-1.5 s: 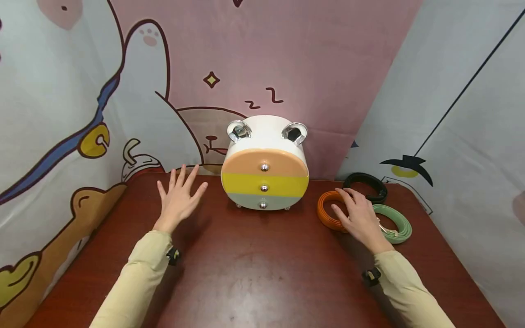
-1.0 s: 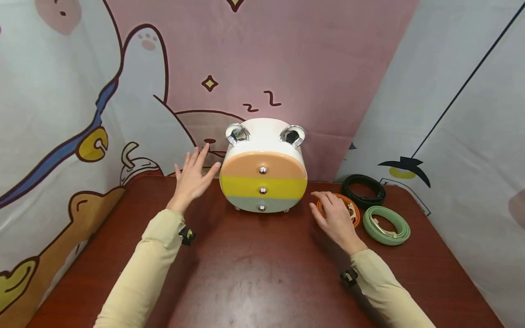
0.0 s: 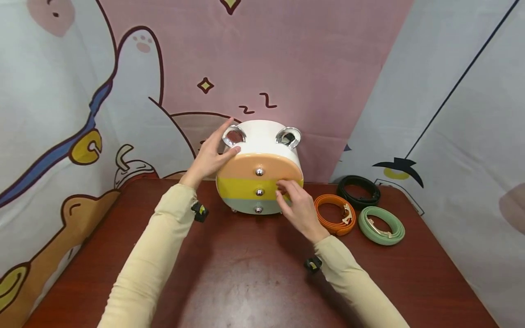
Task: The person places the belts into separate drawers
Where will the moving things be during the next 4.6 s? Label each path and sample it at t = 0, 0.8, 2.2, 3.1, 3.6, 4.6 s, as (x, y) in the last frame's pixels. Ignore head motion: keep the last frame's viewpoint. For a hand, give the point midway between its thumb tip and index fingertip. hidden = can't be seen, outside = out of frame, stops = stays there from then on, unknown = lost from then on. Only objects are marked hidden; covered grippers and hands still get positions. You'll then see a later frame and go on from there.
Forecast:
peach-orange drawer with silver knob: (259, 169) (259, 169) (260, 172) (261, 176) (261, 180) (260, 188)
right hand: (282, 189) (265, 174) (264, 177) (267, 182) (266, 187) (266, 197)

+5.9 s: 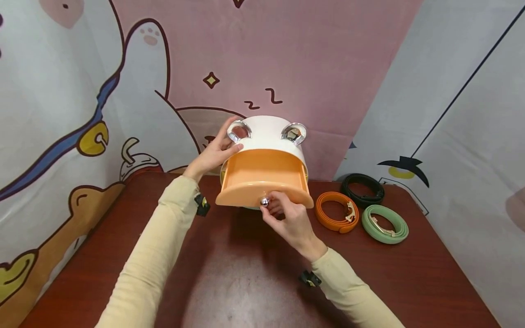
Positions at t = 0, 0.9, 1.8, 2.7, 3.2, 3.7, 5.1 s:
right hand: (270, 205) (267, 215) (271, 220) (299, 201) (308, 193) (320, 191) (354, 201)

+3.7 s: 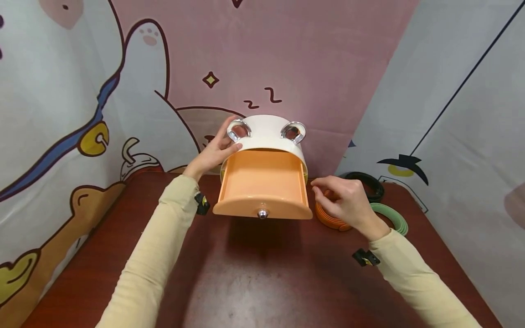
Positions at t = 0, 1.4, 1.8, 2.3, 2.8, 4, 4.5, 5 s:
coiled light green belt: (389, 221) (389, 221) (389, 221) (389, 221) (389, 221) (382, 220) (379, 219) (378, 220)
right hand: (319, 189) (353, 200) (365, 202) (381, 204) (392, 209) (407, 216) (405, 218) (404, 219)

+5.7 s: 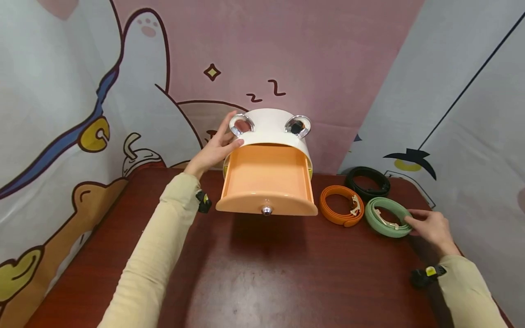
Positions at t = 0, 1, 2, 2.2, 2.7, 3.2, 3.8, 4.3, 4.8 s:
coiled light green belt: (389, 217) (378, 207) (359, 199) (357, 197) (354, 189) (350, 183) (343, 174) (337, 175) (323, 169)
right hand: (414, 214) (404, 203) (382, 193) (380, 190) (378, 182) (373, 175) (368, 166) (361, 165) (348, 159)

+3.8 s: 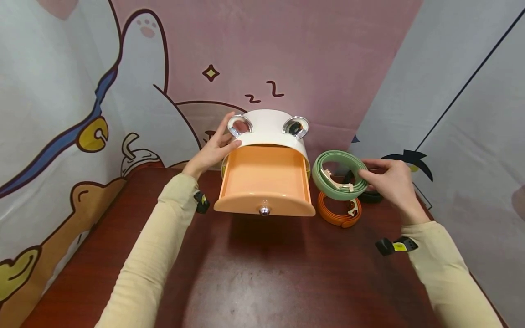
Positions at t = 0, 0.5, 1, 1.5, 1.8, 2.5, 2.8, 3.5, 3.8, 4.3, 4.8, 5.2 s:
coiled light green belt: (340, 175) (333, 175) (320, 170) (297, 166) (289, 165) (275, 169) (267, 172) (262, 173) (260, 175) stops
right hand: (365, 166) (358, 166) (345, 160) (324, 156) (316, 154) (300, 159) (290, 162) (284, 163) (283, 164) (292, 157) (296, 163) (293, 172)

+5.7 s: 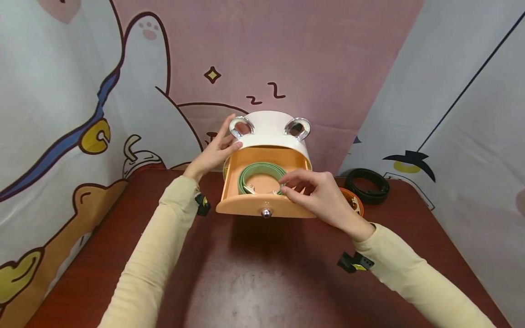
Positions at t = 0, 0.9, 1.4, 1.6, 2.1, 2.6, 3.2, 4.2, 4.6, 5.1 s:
peach-orange drawer with silver knob: (267, 200) (267, 200) (265, 200) (266, 200) (266, 198) (264, 192) (265, 186) (267, 169) (267, 165) (267, 162)
left hand: (243, 129) (244, 128) (249, 127) (249, 128) (251, 131) (255, 139) stops
right hand: (287, 188) (276, 215) (270, 219) (270, 218) (270, 216) (269, 209) (270, 200) (272, 176) (272, 172) (272, 167)

